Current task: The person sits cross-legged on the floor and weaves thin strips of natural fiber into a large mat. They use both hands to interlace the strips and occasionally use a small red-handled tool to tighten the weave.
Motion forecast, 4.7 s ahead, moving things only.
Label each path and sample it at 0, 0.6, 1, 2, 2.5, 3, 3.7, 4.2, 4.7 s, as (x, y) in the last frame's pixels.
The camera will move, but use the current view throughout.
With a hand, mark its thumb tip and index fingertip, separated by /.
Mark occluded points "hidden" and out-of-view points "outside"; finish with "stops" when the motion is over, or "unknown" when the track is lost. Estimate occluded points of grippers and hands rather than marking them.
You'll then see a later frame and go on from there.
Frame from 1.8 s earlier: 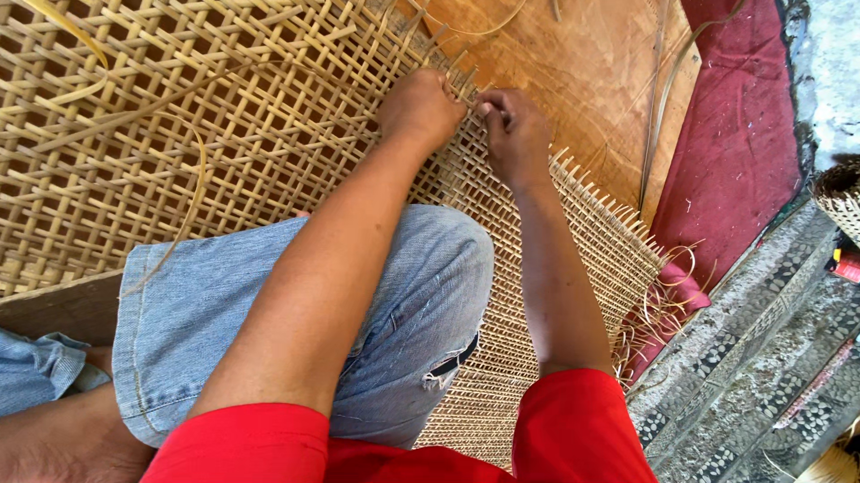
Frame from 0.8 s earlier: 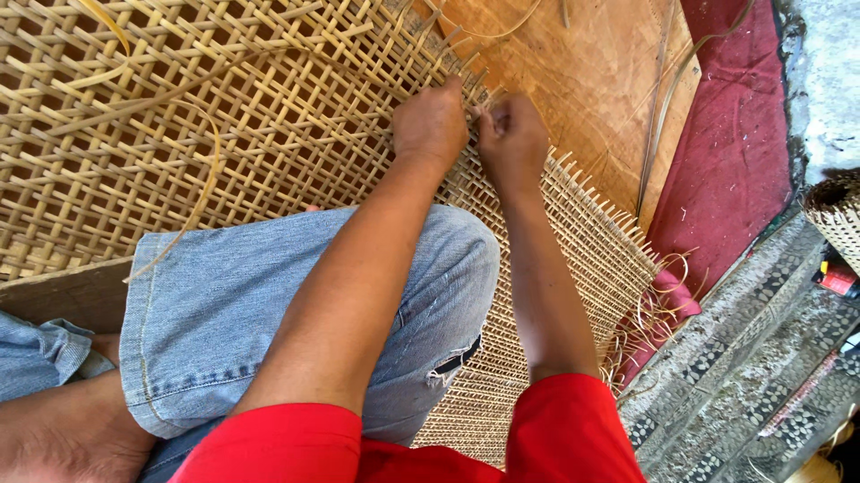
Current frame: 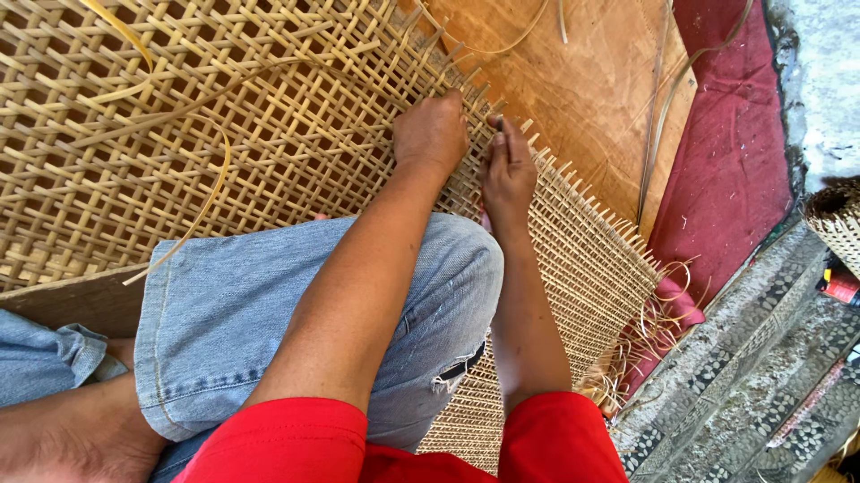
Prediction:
red-handled weaving tool: (488, 215) (572, 159) (526, 199) (580, 136) (573, 118) (582, 94) (582, 92) (557, 172) (543, 177)
left hand: (461, 122)/(454, 114) (455, 123)/(454, 115) (454, 123)/(454, 107) (438, 128)/(483, 76) (439, 120)/(483, 78) (440, 122)/(486, 73) (444, 120)/(483, 73) (441, 121)/(482, 79) (452, 119)/(479, 82)
right hand: (497, 135)/(489, 118) (501, 124)/(501, 132) (490, 135)/(495, 145) (500, 111)/(500, 108) (502, 118)/(491, 112) (488, 106)/(484, 107) (494, 107)/(486, 101) (495, 117)/(489, 121) (483, 114)/(488, 119)

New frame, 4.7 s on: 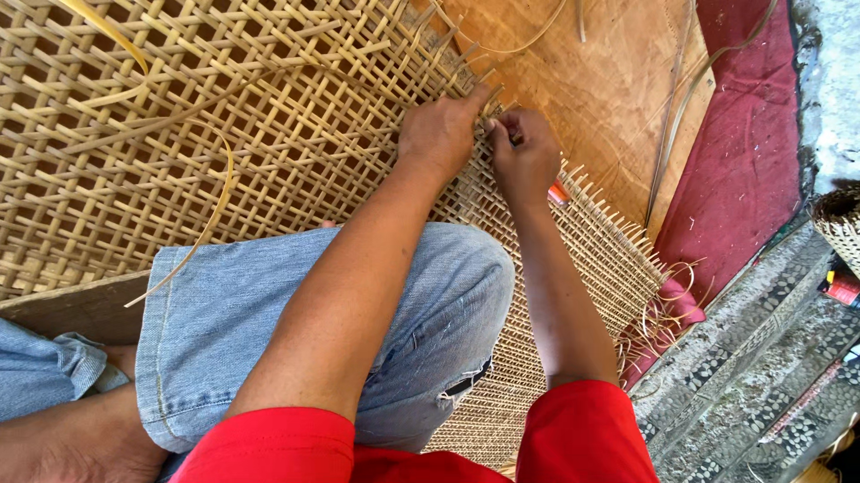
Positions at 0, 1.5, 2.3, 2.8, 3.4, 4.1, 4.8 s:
red-handled weaving tool: (552, 189) (287, 195) (177, 296) (143, 272) (155, 183) (233, 145) (123, 152)
thin rattan strip: hidden (90, 188) (131, 307) (92, 260) (81, 195) (83, 174) (90, 167)
left hand: (460, 126)/(489, 87) (42, 235)/(44, 185) (156, 373)/(135, 322) (115, 302)/(107, 276) (53, 198)/(33, 211) (74, 190)/(64, 195) (47, 184)/(66, 186)
right hand: (492, 121)/(498, 127) (162, 182)/(162, 175) (169, 319)/(184, 295) (135, 314)/(158, 286) (139, 207)/(185, 201) (157, 168)/(169, 172) (113, 188)/(126, 169)

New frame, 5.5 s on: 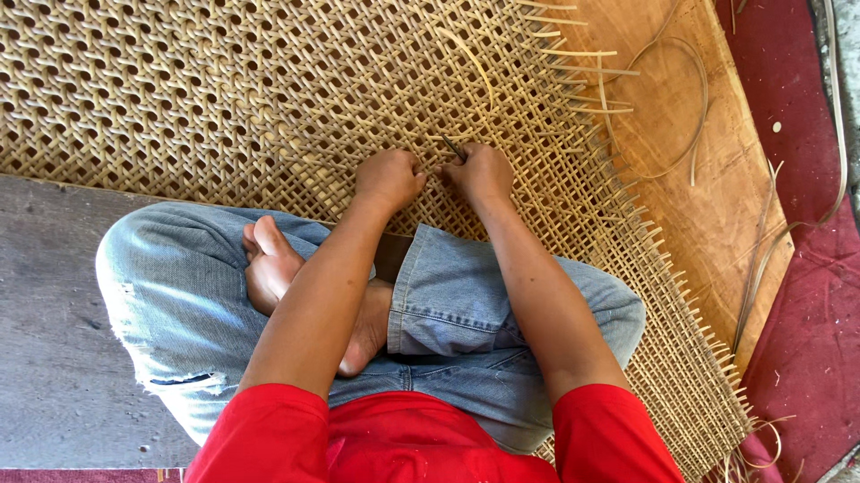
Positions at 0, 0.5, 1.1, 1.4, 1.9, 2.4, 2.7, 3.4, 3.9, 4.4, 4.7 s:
red-handled weaving tool: (458, 153) (464, 152) (530, 171) (537, 165) (484, 155) (649, 198) (694, 204) (482, 165) (474, 159) (548, 184) (550, 180)
thin rattan strip: (433, 170) (431, 170) (440, 166) (446, 164) (452, 163) (526, 177) (559, 180) (464, 186) (446, 175) (458, 171) (459, 166)
left hand: (422, 173)/(412, 180) (422, 174)/(414, 179) (421, 177)/(411, 180) (434, 174)/(421, 184) (416, 170)/(420, 141) (416, 155)/(419, 154) (447, 174)/(461, 162) (461, 186)/(430, 205) (438, 189)/(421, 198) (439, 189)/(433, 196) (439, 188)/(432, 193)
right hand: (439, 171)/(456, 173) (443, 167)/(461, 175) (475, 169)/(478, 172) (467, 168)/(470, 171) (466, 165)/(471, 161) (622, 199)/(634, 202) (671, 192)/(672, 202) (472, 176)/(474, 176) (458, 169)/(473, 177) (480, 168)/(489, 169) (476, 169)/(483, 170)

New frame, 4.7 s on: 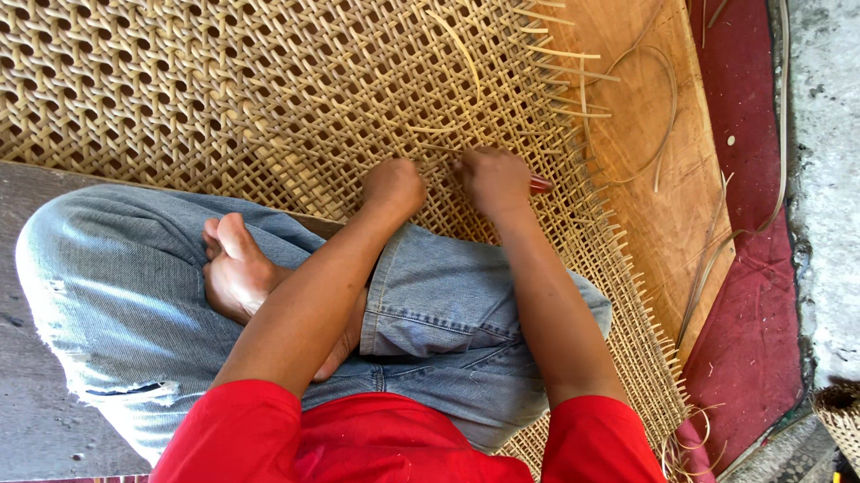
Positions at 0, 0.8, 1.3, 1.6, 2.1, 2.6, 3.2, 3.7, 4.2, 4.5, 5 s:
red-handled weaving tool: (532, 182) (635, 196) (591, 181) (477, 175) (512, 180) (547, 178) (537, 166) (658, 181) (509, 175) (497, 172) (507, 170)
thin rattan strip: (441, 161) (502, 176) (522, 182) (455, 183) (454, 173) (457, 162) (499, 170) (581, 183) (482, 186) (469, 182) (474, 169)
left hand: (418, 183)/(410, 187) (439, 167)/(438, 162) (472, 215)/(446, 210) (441, 194)/(430, 195) (446, 187)/(437, 193) (439, 185)/(434, 191) (477, 168)/(474, 162) (528, 198)/(526, 189) (474, 198)/(464, 191) (458, 191)/(450, 194) (464, 189)/(455, 196)
right hand: (458, 165)/(465, 167) (610, 203)/(620, 203) (562, 173)/(571, 167) (468, 183)/(465, 176) (466, 169)/(489, 181) (473, 165)/(489, 167) (524, 171)/(527, 175) (631, 176)/(635, 178) (492, 185)/(491, 187) (485, 178)/(488, 180) (492, 175)/(502, 177)

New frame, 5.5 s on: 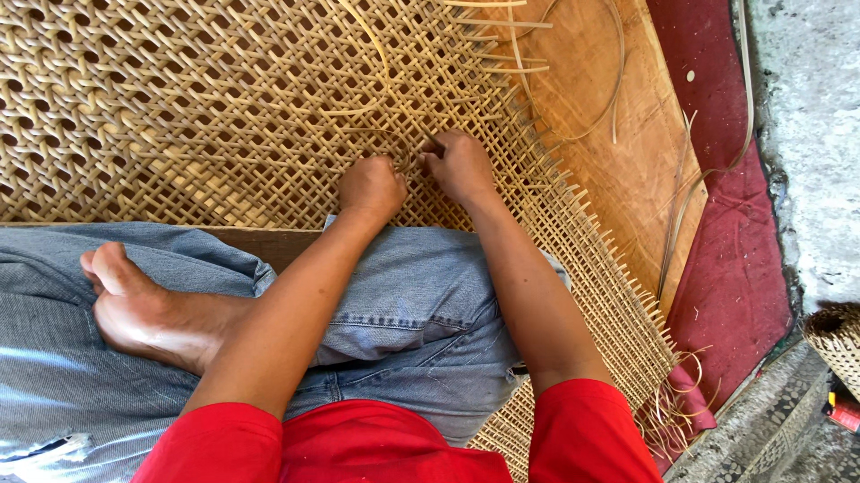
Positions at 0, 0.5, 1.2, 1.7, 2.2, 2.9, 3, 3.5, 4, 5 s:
red-handled weaving tool: (437, 146) (439, 143) (469, 169) (481, 170) (524, 177) (480, 185) (462, 147) (468, 141) (523, 150) (469, 137)
thin rattan strip: (407, 161) (407, 143) (432, 148) (431, 192) (426, 152) (438, 160) (431, 164) (430, 157) (430, 152) (457, 149)
left hand: (397, 176)/(390, 182) (420, 169)/(409, 171) (396, 183)/(400, 139) (394, 171)/(410, 165) (401, 152)/(409, 132) (427, 171)/(416, 173) (422, 177)/(410, 173) (422, 173)/(408, 178) (419, 174)/(411, 177) (448, 147)/(445, 153)
right hand: (427, 158)/(425, 154) (425, 157)/(427, 156) (480, 116)/(475, 122) (495, 120)/(493, 126) (552, 149)/(546, 154) (453, 148)/(453, 152) (443, 158)/(446, 159) (446, 147)/(462, 149) (457, 147)/(461, 143) (463, 147)/(469, 148)

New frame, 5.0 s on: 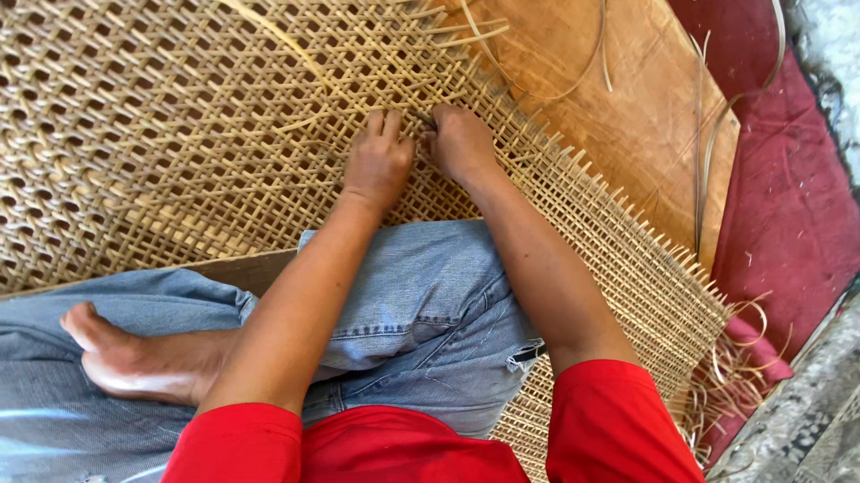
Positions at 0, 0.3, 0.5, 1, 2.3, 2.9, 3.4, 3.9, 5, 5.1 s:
red-handled weaving tool: (430, 122) (517, 99) (544, 85) (468, 135) (500, 107) (475, 120) (539, 143) (557, 134) (541, 111) (520, 120)
thin rattan strip: (418, 138) (446, 130) (472, 125) (423, 144) (456, 131) (356, 172) stops
left hand: (405, 139)/(403, 146) (393, 143)/(391, 154) (405, 147)/(441, 125) (409, 159)/(408, 164) (427, 145)/(424, 144) (436, 155)/(436, 155) (436, 162)/(433, 166) (439, 159)/(440, 162) (479, 145)/(473, 143) (471, 152)/(464, 154)
right hand: (426, 135)/(433, 134) (520, 105)/(511, 124) (526, 85)/(533, 91) (433, 142)/(442, 142) (497, 122)/(482, 117) (459, 142)/(466, 140) (454, 141)/(481, 135) (484, 133)/(491, 138) (515, 113)/(510, 121) (500, 130)/(498, 139)

